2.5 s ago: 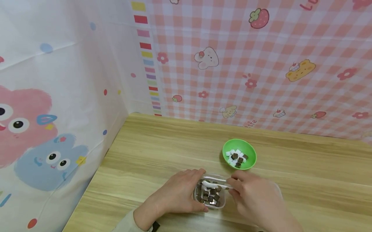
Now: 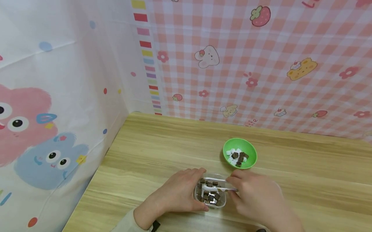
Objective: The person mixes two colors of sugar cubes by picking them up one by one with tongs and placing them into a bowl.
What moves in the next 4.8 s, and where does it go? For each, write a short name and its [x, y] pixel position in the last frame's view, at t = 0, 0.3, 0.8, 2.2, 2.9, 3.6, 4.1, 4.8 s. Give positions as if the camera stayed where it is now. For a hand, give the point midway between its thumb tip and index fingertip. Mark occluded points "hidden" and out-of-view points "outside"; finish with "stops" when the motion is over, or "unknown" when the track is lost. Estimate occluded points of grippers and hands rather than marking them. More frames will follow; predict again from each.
white tongs: [221, 186] [217, 187] [215, 190] [209, 190] [210, 190] [212, 190] [220, 186] [260, 156]
brown sugar cube: hidden hidden hidden [203, 190] [203, 190] [202, 190] [202, 185] [240, 149]
right hand: [226, 184] [224, 187] [225, 190] [219, 191] [219, 187] [221, 187] [227, 185] [259, 158]

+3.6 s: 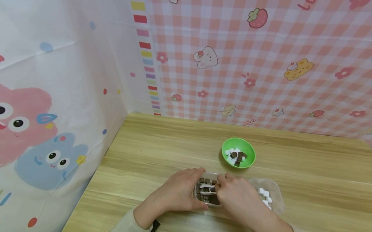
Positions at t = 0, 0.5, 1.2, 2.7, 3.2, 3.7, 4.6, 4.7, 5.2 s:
white tongs: [212, 189] [219, 185] [259, 155] [232, 174] [221, 180] [214, 184] [213, 187] [213, 187] [228, 170]
brown sugar cube: [202, 189] [201, 184] [239, 148] stops
brown sugar cube: hidden hidden [208, 185] [208, 185] [208, 185] [208, 185] [207, 188] [206, 187] [210, 170]
right hand: [220, 186] [225, 184] [257, 157] [233, 171] [230, 178] [225, 180] [223, 183] [223, 182] [232, 168]

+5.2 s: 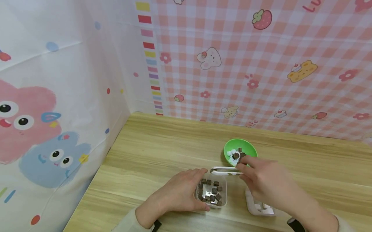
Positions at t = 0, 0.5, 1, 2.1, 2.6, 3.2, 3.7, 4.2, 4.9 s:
white tongs: [231, 171] [256, 151] [250, 158] [219, 184] [216, 186] [215, 186] [215, 187] [213, 188] [241, 160]
brown sugar cube: [213, 171] [236, 150] hidden [243, 155] [243, 155] [243, 155] [243, 155] [243, 155] hidden
brown sugar cube: [209, 182] [209, 182] [209, 182] [209, 182] [209, 182] [209, 182] [209, 182] [207, 188] [223, 157]
right hand: [235, 169] [259, 152] [252, 158] [227, 184] [225, 187] [225, 183] [226, 184] [223, 184] [242, 160]

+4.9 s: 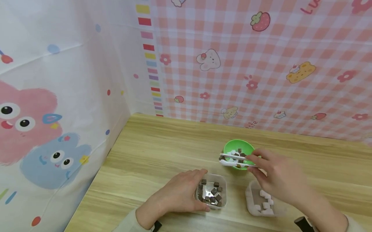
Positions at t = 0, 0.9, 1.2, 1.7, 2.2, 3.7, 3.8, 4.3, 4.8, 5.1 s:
white tongs: [241, 160] [257, 152] [245, 158] [230, 180] [219, 190] [218, 188] [220, 186] [239, 160] [257, 151] [251, 154]
brown sugar cube: [222, 157] [235, 156] [235, 156] [235, 156] [235, 156] [235, 156] [235, 156] hidden hidden hidden
brown sugar cube: hidden hidden hidden hidden [206, 194] [206, 192] [205, 189] [219, 159] [228, 157] [228, 157]
right hand: [242, 161] [255, 152] [246, 158] [233, 178] [226, 189] [226, 185] [225, 183] [241, 161] [257, 152] [250, 154]

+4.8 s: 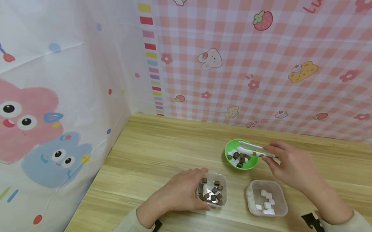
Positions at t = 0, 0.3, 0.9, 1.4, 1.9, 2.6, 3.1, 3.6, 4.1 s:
white tongs: [259, 151] [252, 154] [233, 175] [220, 185] [217, 188] [220, 184] [231, 172] [251, 152] [259, 150]
brown sugar cube: hidden hidden hidden hidden [207, 192] [206, 186] [212, 172] [231, 148] [238, 154]
right hand: [258, 152] [252, 154] [236, 173] [227, 182] [227, 185] [226, 181] [234, 170] [254, 154] [258, 150]

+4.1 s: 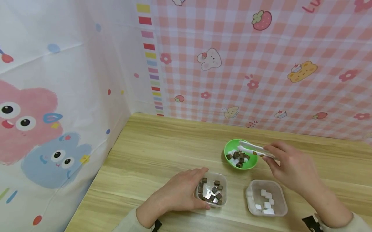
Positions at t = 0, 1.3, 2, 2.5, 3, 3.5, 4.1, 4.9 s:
white tongs: [258, 150] [227, 178] [216, 187] [215, 186] [219, 183] [232, 165] [261, 147] [247, 156]
brown sugar cube: hidden hidden [211, 191] [211, 190] [209, 186] [215, 165] [237, 147] [233, 148]
right hand: [257, 150] [231, 175] [226, 180] [224, 180] [228, 177] [235, 163] [262, 148] [249, 156]

